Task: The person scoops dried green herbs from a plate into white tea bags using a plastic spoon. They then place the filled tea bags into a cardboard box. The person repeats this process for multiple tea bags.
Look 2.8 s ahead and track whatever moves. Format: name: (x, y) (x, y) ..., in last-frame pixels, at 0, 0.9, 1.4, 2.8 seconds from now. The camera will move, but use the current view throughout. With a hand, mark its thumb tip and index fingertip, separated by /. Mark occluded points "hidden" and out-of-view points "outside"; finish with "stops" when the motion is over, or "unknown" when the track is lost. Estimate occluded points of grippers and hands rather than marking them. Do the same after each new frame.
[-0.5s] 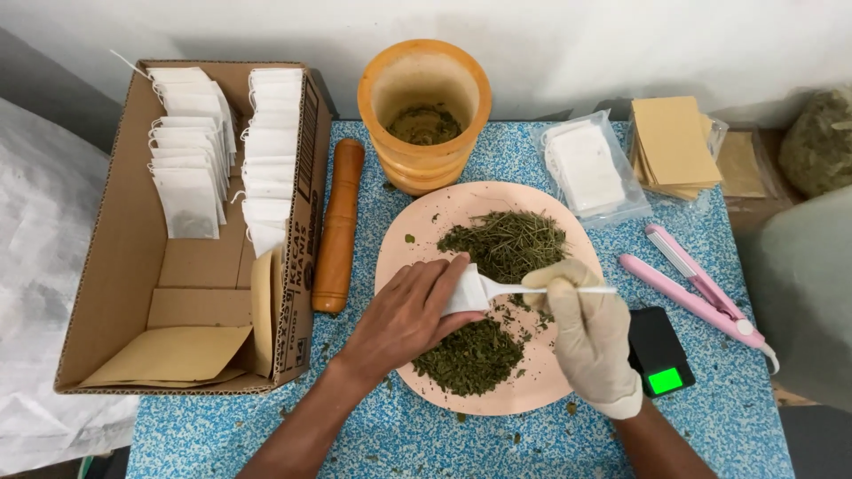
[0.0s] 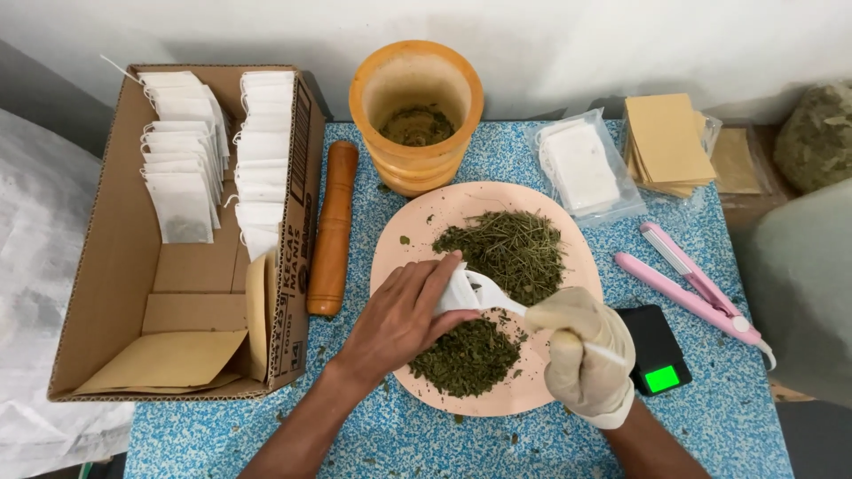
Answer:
white plastic spoon: (530, 314) (537, 285) (512, 320) (519, 303)
white tea bag: (457, 291) (451, 289) (461, 310) (462, 299)
left hand: (477, 320)/(457, 257) (468, 317)/(453, 256) (470, 321)/(461, 278) (467, 315)/(453, 267)
right hand: (563, 333)/(532, 313) (559, 280)/(543, 273) (493, 323)/(495, 307) (509, 301)/(500, 287)

